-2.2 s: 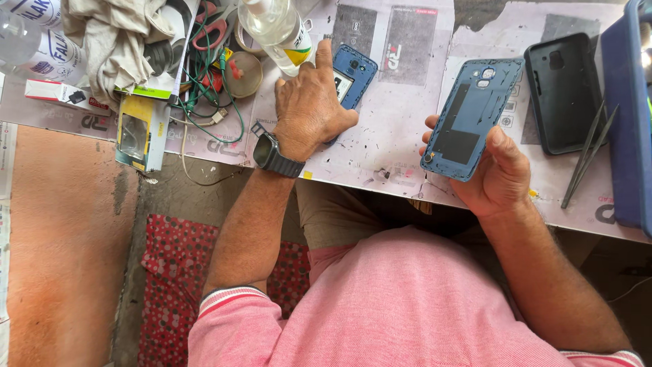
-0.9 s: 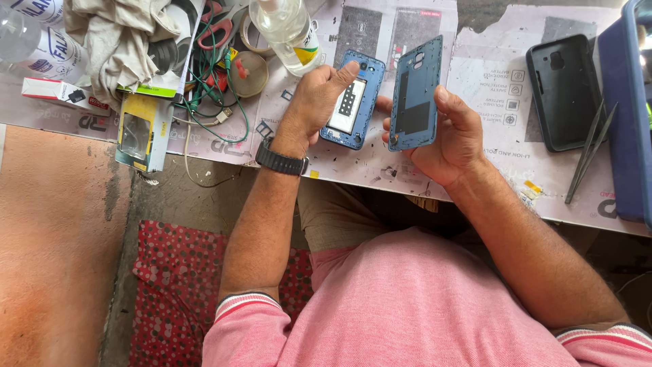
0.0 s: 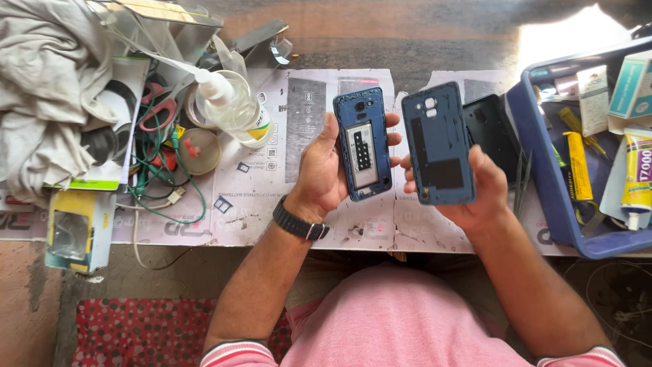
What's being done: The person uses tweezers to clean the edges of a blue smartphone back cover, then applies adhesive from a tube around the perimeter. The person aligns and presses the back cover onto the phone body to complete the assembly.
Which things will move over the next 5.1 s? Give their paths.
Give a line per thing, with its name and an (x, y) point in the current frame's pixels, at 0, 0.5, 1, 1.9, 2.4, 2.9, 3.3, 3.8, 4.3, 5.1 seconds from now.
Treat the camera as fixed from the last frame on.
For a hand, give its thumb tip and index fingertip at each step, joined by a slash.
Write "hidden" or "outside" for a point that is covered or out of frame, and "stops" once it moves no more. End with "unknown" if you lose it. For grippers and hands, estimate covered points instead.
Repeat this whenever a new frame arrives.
blue smartphone body: (363, 144) (362, 151) (371, 149) (367, 157) (366, 150) (376, 164) (395, 167) (392, 167) (393, 170) (387, 172)
blue phone back cover: (438, 144) (381, 150) (374, 148) (367, 158) (366, 150) (376, 164) (395, 171) (392, 170) (393, 174) (386, 177)
left hand: (323, 111)/(379, 107) (305, 126)/(383, 116) (310, 131)/(389, 125) (355, 142)/(377, 118) (349, 139)/(368, 113) (364, 149)/(358, 134) (367, 164)/(364, 150) (379, 176)/(376, 155) (386, 180)/(379, 162) (379, 170)/(381, 157)
right hand: (481, 154)/(421, 143) (366, 184)/(395, 132) (358, 185)/(390, 132) (394, 179)/(407, 155) (397, 184)/(387, 181) (402, 192)/(399, 183) (417, 183)/(422, 172) (400, 183)/(408, 169) (397, 183)/(408, 171) (392, 179)/(399, 169)

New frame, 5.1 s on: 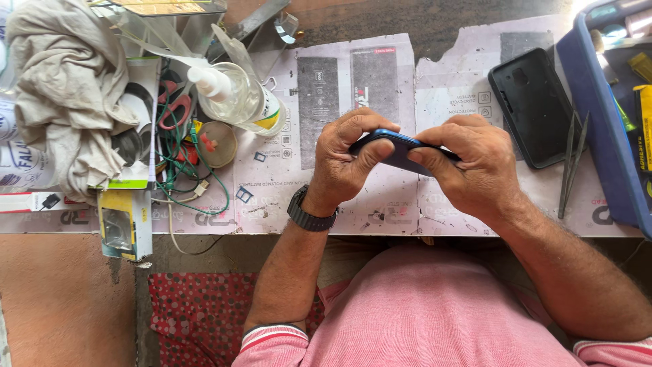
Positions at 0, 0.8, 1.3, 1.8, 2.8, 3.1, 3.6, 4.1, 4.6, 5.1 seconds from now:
blue smartphone body: (401, 149) (389, 143) (398, 131) (391, 135) (394, 161) (391, 168) (386, 175) (387, 173) (404, 167) (401, 171)
blue phone back cover: (401, 154) (388, 146) (398, 132) (391, 135) (395, 163) (392, 171) (386, 178) (387, 175) (404, 170) (402, 174)
left hand: (391, 149)/(393, 132) (372, 121)/(376, 117) (361, 109)/(372, 102) (360, 110)/(353, 74) (378, 171)/(380, 172) (390, 179)/(382, 174) (374, 187)/(370, 178) (379, 183)/(371, 172) stops
right hand: (409, 154)/(417, 142) (409, 148)/(408, 136) (447, 142)/(438, 136) (444, 137)/(430, 136) (420, 168)/(419, 148) (407, 171)/(407, 153) (409, 179)/(412, 162) (390, 169)/(392, 163) (431, 162)/(430, 149) (438, 161)/(434, 144)

